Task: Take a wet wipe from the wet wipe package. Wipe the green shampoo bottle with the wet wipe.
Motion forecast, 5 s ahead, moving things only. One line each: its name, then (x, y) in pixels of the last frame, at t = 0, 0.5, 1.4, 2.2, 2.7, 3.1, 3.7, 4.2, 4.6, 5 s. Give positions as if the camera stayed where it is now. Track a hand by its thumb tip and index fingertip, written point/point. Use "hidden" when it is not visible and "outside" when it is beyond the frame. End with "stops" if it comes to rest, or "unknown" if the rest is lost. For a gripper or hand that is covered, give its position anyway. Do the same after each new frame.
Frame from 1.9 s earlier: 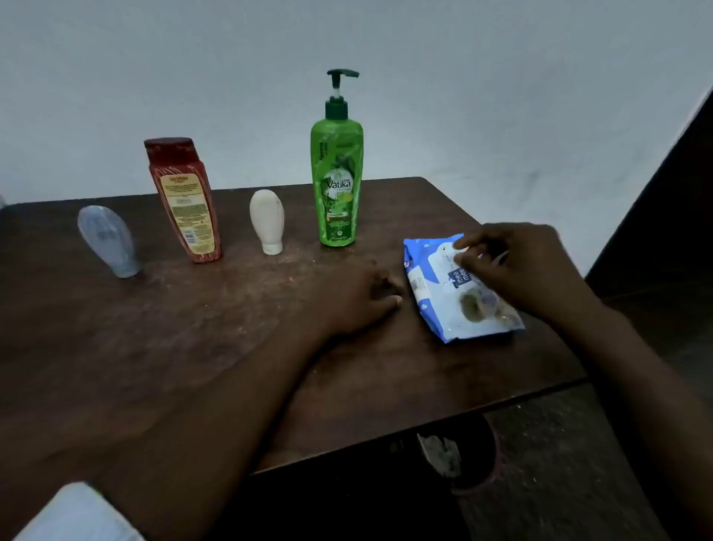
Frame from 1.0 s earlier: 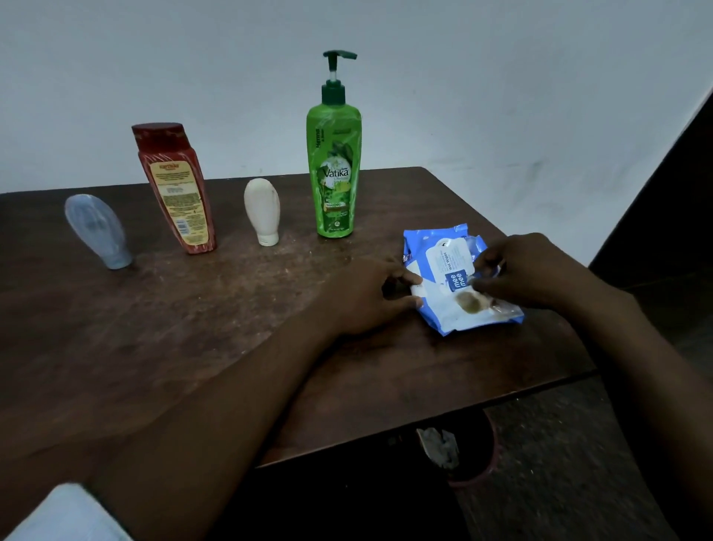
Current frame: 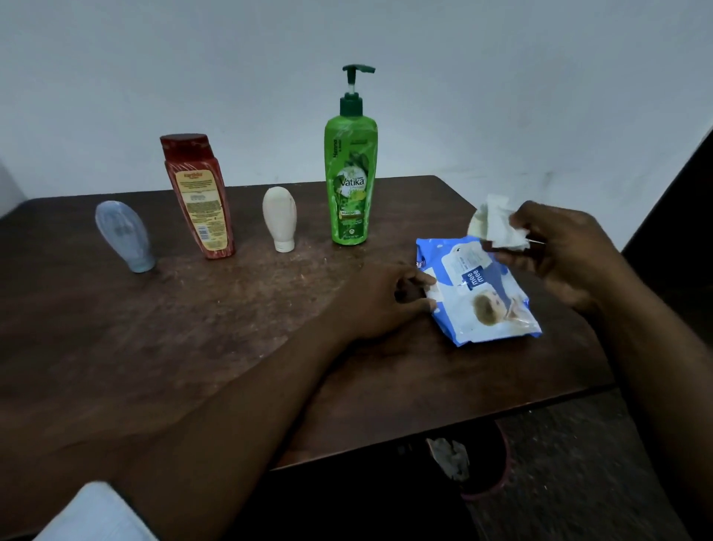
green pump shampoo bottle: (351, 171) (351, 171) (351, 171) (318, 204) (284, 248) (280, 248) (272, 249) (271, 248) (275, 248) (278, 245)
white wet wipe: (501, 224) (370, 246) (340, 254) (368, 225) (305, 180) (272, 168) (300, 305) (307, 316) (276, 214) (253, 158)
left hand: (434, 300)/(431, 277) (356, 245)/(354, 245) (350, 110)/(332, 87) (313, 103)/(318, 92) (263, 135)/(276, 126) (258, 140)/(268, 130) (237, 147)/(246, 138) (238, 148)/(246, 139) (242, 144)/(251, 135) (239, 140)/(261, 123)
right hand: (509, 219)/(507, 225) (386, 241)/(366, 239) (345, 256)/(349, 238) (399, 223)/(371, 209) (312, 186)/(306, 158) (284, 172)/(277, 160) (304, 311)/(296, 303) (314, 321)/(303, 309) (282, 220)/(275, 210) (262, 158)/(253, 149)

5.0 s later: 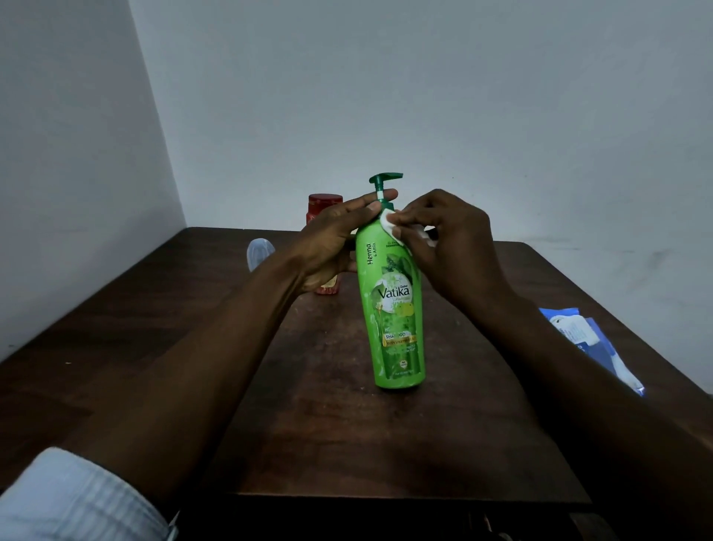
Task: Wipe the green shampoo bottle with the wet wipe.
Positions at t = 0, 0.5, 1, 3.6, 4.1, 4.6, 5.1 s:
green pump shampoo bottle: (391, 294) (397, 294) (397, 292) (399, 293) (395, 293) (407, 301) (417, 304)
white wet wipe: (391, 224) (389, 227) (387, 310) (397, 382) (432, 377) (392, 367) (408, 247)
left hand: (380, 208)/(398, 196) (391, 207)/(404, 199) (393, 206)/(404, 201) (398, 205)/(412, 200) (390, 209)/(404, 201) (409, 213)/(417, 205) (423, 215)/(419, 208)
right hand: (399, 225)/(392, 217) (404, 234)/(391, 224) (409, 327)/(383, 311) (422, 387)/(399, 402) (438, 373)/(429, 374) (402, 373)/(390, 369) (410, 252)/(410, 241)

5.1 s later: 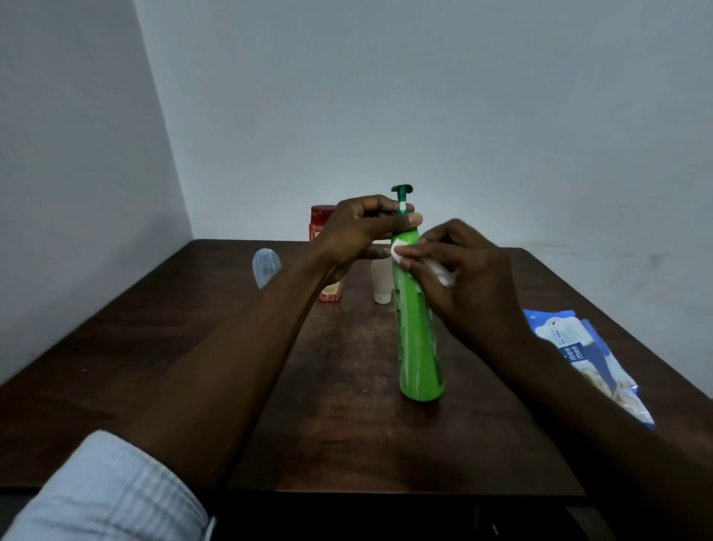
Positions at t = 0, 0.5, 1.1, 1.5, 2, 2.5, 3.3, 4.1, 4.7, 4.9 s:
green pump shampoo bottle: (414, 308) (424, 302) (424, 301) (427, 301) (431, 300) (433, 300) (416, 298) (425, 299) (431, 299) (433, 298)
white wet wipe: (403, 253) (428, 232) (435, 356) (439, 374) (441, 319) (436, 233) (435, 311) (439, 320) (437, 229) (438, 229)
left hand: (418, 223)/(414, 216) (412, 216)/(421, 208) (412, 216)/(413, 212) (418, 217)/(420, 212) (425, 217)/(421, 216) (424, 219)/(420, 213) (400, 226)/(401, 218) (416, 221)/(415, 214) (421, 218)/(426, 212) (424, 219)/(423, 213)
right hand: (406, 258)/(405, 247) (426, 233)/(424, 223) (439, 364)/(434, 353) (445, 384)/(436, 372) (447, 329)/(442, 317) (438, 235)/(435, 227) (440, 322)/(434, 306) (446, 331)/(440, 318) (440, 229)/(438, 222) (443, 232)/(439, 224)

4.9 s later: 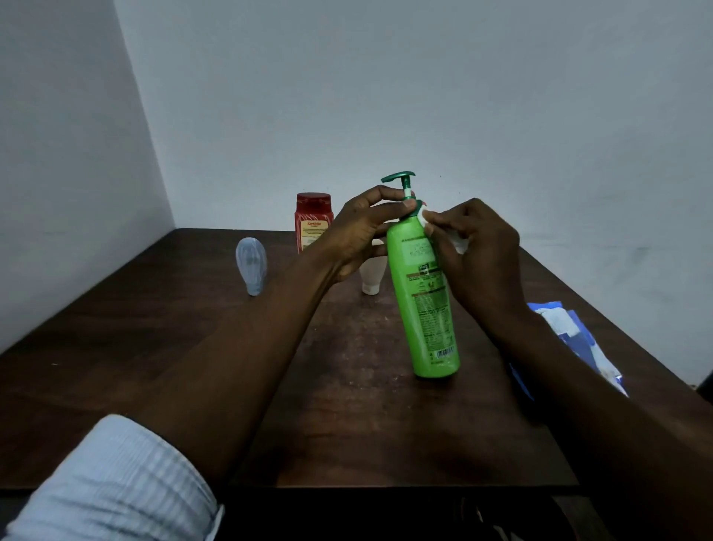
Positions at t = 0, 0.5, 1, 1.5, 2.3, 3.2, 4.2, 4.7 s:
green pump shampoo bottle: (421, 289) (432, 317) (427, 289) (421, 292) stops
white wet wipe: (427, 218) (391, 236) (429, 227) (400, 234) (399, 298) (407, 313) (425, 334) (424, 368)
left hand: (413, 208)/(412, 201) (430, 206)/(421, 201) (425, 206)/(421, 202) (419, 206)/(411, 202) stops
right hand: (432, 221)/(428, 213) (400, 259)/(390, 251) (436, 225)/(433, 217) (415, 240)/(406, 231) (418, 320)/(407, 304) (422, 320)/(410, 314) (445, 345)/(425, 329) (439, 377)/(420, 373)

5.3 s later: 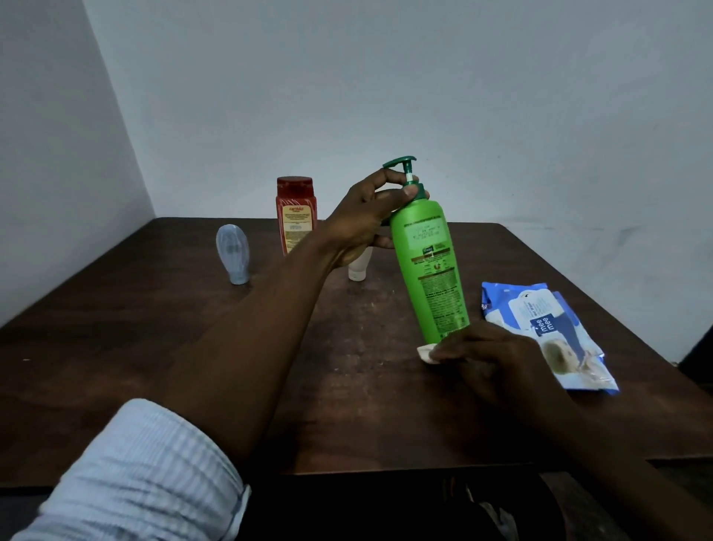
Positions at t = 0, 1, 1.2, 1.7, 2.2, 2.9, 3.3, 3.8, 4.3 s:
green pump shampoo bottle: (429, 267) (404, 280) (411, 276) (428, 286) (410, 283) (401, 286) (401, 288) (402, 294) (370, 300)
white wet wipe: (427, 354) (396, 366) (401, 366) (406, 252) (424, 215) (392, 218) (408, 216) (439, 219) (391, 245)
left hand: (415, 190)/(416, 187) (400, 191)/(402, 189) (408, 190)/(410, 186) (427, 185)/(432, 191) (418, 173)/(440, 174) (398, 180)/(426, 171) (405, 188)/(427, 175) (397, 188)/(417, 173) (360, 189)/(394, 181)
right hand: (451, 363)/(435, 353) (413, 374)/(398, 367) (420, 370)/(405, 364) (416, 257)/(409, 241) (420, 208)/(418, 192) (411, 224)/(402, 208) (423, 221)/(418, 207) (435, 212)/(429, 204) (401, 242)/(395, 216)

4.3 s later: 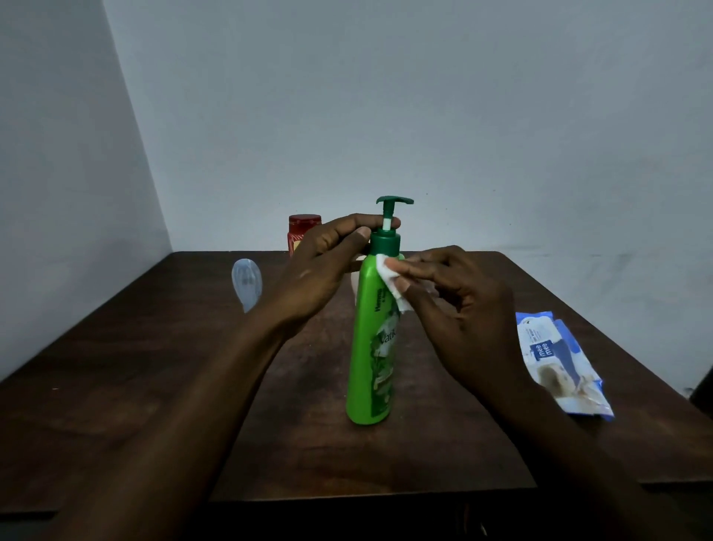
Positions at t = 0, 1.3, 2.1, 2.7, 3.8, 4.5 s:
green pump shampoo bottle: (375, 329) (367, 337) (364, 338) (371, 341) stops
white wet wipe: (393, 279) (390, 262) (374, 253) (365, 245) (386, 249) (375, 242)
left hand: (364, 230)/(394, 223) (383, 300)/(368, 259) (380, 301)/(369, 263) (375, 313)/(380, 279) (379, 306)/(384, 272) (376, 309)/(383, 282)
right hand: (402, 277)/(396, 254) (400, 248)/(398, 232) (392, 270)/(393, 253) (385, 235)/(354, 245) (376, 260)/(394, 248) (390, 238)/(354, 220)

